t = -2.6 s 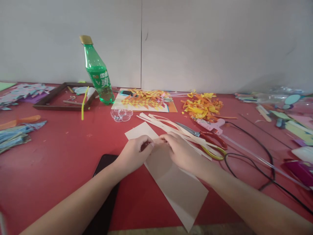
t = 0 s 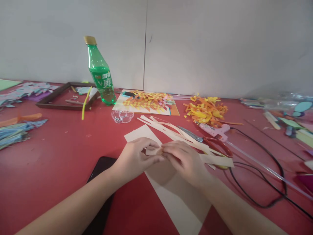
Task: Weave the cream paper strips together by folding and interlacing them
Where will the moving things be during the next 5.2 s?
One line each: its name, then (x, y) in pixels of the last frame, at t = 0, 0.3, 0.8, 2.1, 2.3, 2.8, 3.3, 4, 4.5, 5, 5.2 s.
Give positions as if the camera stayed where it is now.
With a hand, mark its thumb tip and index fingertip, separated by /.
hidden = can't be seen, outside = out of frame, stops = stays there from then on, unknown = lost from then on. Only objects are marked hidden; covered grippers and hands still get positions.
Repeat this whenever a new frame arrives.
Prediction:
cream paper strip: (205, 159) (204, 158) (196, 145) (192, 139) (191, 139) (190, 138) (191, 139) (189, 141) (188, 138) stops
left hand: (163, 157)/(159, 151) (159, 153)/(158, 154) (161, 151)/(159, 153) (164, 144)/(159, 141) (162, 142)/(158, 139) (163, 146)/(159, 141) (161, 147)/(158, 144) (162, 147)/(154, 143) (156, 143)/(154, 135) (158, 145)/(158, 146) (159, 145)/(158, 145)
right hand: (167, 153)/(161, 152) (169, 153)/(162, 152) (163, 151)/(161, 158) (167, 141)/(165, 145) (168, 141)/(166, 145) (168, 142)/(168, 149) (167, 143)/(169, 153) (165, 144)/(166, 153) (168, 140)/(169, 148) (165, 145)/(166, 152) (165, 144)/(166, 152)

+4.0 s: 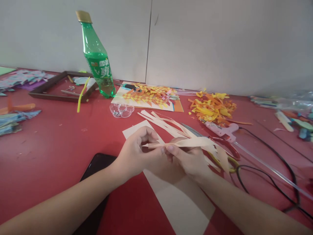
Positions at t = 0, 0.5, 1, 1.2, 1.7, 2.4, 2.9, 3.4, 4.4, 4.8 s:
cream paper strip: (197, 142) (195, 137) (193, 138) (194, 137) (195, 136) (186, 136) (189, 137) (192, 133) (197, 127) (196, 123)
left hand: (165, 147)/(155, 141) (158, 141)/(155, 133) (160, 144)/(160, 145) (161, 144)/(160, 143) (162, 149)/(162, 150) (145, 130)/(144, 136) (165, 151)/(162, 150) (165, 148)/(162, 145) (164, 151)/(160, 158) (165, 153)/(163, 159)
right hand: (167, 144)/(168, 153) (172, 138)/(172, 148) (168, 144)/(168, 152) (168, 143)/(169, 151) (167, 144)/(167, 153) (176, 137)/(175, 145) (169, 147)/(169, 154) (171, 143)/(170, 148) (170, 144)/(171, 150) (167, 148)/(165, 152)

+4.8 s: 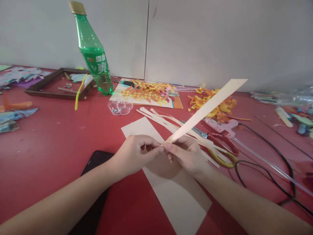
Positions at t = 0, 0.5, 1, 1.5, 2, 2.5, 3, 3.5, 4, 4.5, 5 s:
cream paper strip: (195, 119) (191, 123) (185, 124) (181, 128) (179, 131) (175, 136) (164, 143) (162, 149) (159, 154) (151, 168) (148, 173)
left hand: (163, 150)/(162, 155) (164, 149)/(162, 154) (165, 149)/(162, 157) (162, 148)/(160, 155) (165, 150)/(162, 157) (163, 152)/(156, 160) (162, 150)/(158, 157) (165, 152)/(163, 158) stops
right hand: (166, 144)/(164, 148) (165, 143)/(164, 147) (168, 140)/(171, 147) (168, 140)/(171, 147) (166, 145)/(168, 151) (167, 141)/(170, 148) (168, 136)/(172, 146) (167, 140)/(172, 149) (168, 140)/(171, 148) (165, 145)/(168, 150) (166, 144)/(171, 151)

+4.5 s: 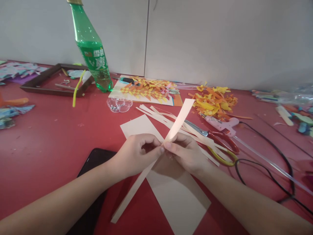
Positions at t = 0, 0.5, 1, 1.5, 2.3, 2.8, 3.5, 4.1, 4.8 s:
cream paper strip: (151, 166) (147, 171) (142, 176) (139, 179) (136, 181) (135, 184) (139, 175) (186, 178) (189, 183)
left hand: (165, 150)/(163, 155) (166, 149)/(163, 156) (165, 149)/(163, 158) (165, 148)/(163, 158) (165, 145)/(165, 154) (165, 147)/(161, 156) (162, 141)/(161, 150) (164, 137)/(161, 141) (164, 140)/(161, 144)
right hand: (165, 143)/(168, 148) (166, 142)/(171, 149) (166, 141)/(170, 148) (168, 138)/(172, 146) (167, 140)/(170, 146) (170, 135)/(177, 145) (176, 129)/(170, 134) (171, 146)/(175, 150) (165, 144)/(168, 150)

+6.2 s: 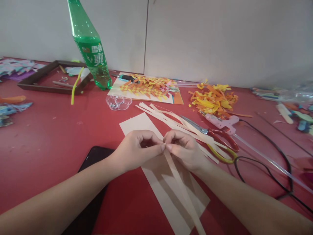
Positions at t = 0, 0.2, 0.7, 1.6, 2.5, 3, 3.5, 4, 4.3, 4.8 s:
cream paper strip: (182, 186) (181, 185) (179, 166) (153, 133) (117, 110) (102, 94) (170, 151) (180, 166) (177, 169) (184, 183)
left hand: (165, 146)/(161, 151) (166, 145)/(162, 149) (146, 118)/(142, 125) (148, 119)/(146, 128) (129, 110)/(127, 116) (146, 122)/(144, 118) (156, 164)/(177, 132) (147, 120)/(135, 105) (157, 128)/(149, 117) (167, 145)/(162, 142)
right hand: (165, 144)/(168, 146) (165, 143)/(168, 146) (166, 145)/(169, 146) (165, 145)/(168, 146) (167, 143)/(169, 145) (172, 131)/(169, 139) (167, 138)/(165, 140) (165, 151)/(172, 156) (162, 145)/(165, 150) (166, 139)/(166, 142)

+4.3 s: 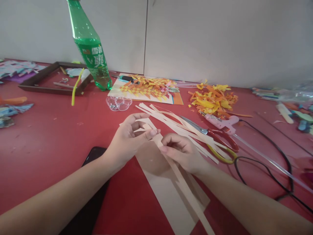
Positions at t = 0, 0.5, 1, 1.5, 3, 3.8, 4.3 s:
cream paper strip: (176, 170) (183, 183) (182, 186) (182, 187) (183, 168) (159, 139) (140, 121)
left hand: (156, 128)/(148, 117) (166, 146)/(161, 143) (166, 147)/(164, 148) (162, 148)/(164, 152) (145, 122)/(142, 128) (155, 128)/(151, 133) (149, 119)/(145, 127)
right hand: (161, 146)/(165, 151) (165, 139)/(166, 143) (164, 144)/(167, 147) stops

